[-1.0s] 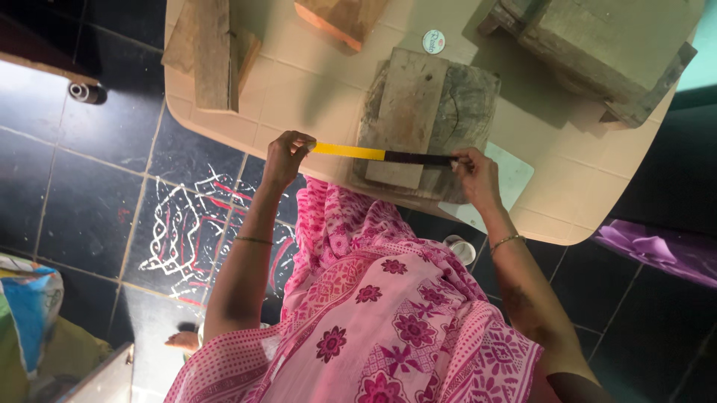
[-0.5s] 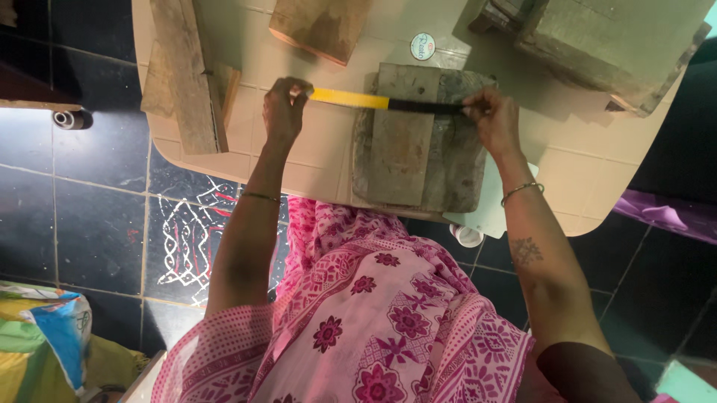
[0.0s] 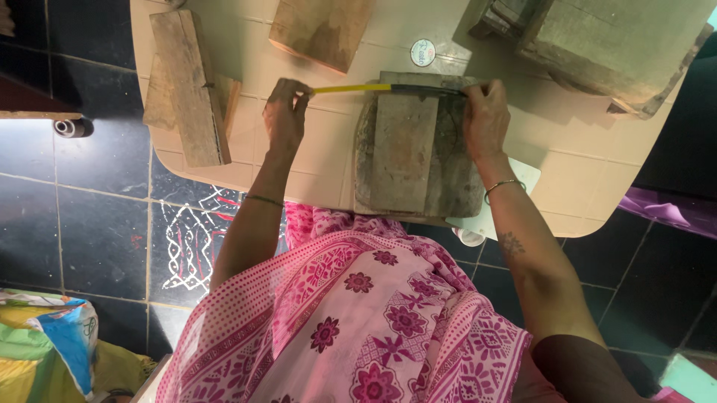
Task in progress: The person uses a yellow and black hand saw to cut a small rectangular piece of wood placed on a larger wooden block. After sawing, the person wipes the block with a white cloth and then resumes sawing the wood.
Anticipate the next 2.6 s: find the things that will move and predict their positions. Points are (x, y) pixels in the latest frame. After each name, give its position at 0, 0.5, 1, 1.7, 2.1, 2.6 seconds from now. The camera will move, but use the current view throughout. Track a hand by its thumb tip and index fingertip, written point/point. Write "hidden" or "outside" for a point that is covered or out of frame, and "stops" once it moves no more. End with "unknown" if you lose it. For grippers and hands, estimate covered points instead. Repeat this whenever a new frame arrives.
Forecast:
yellow and black saw blade: (389, 87) (381, 153) (375, 213) (380, 185) (379, 122) (384, 103)
left hand: (307, 96)/(307, 91) (305, 162)/(305, 161) (302, 215)/(301, 214) (309, 185)/(305, 179) (304, 125)/(300, 119) (306, 113)/(304, 109)
right hand: (473, 99)/(465, 90) (460, 171)/(451, 159) (449, 224)/(443, 216) (453, 183)/(450, 174) (455, 122)/(454, 114) (467, 111)/(464, 105)

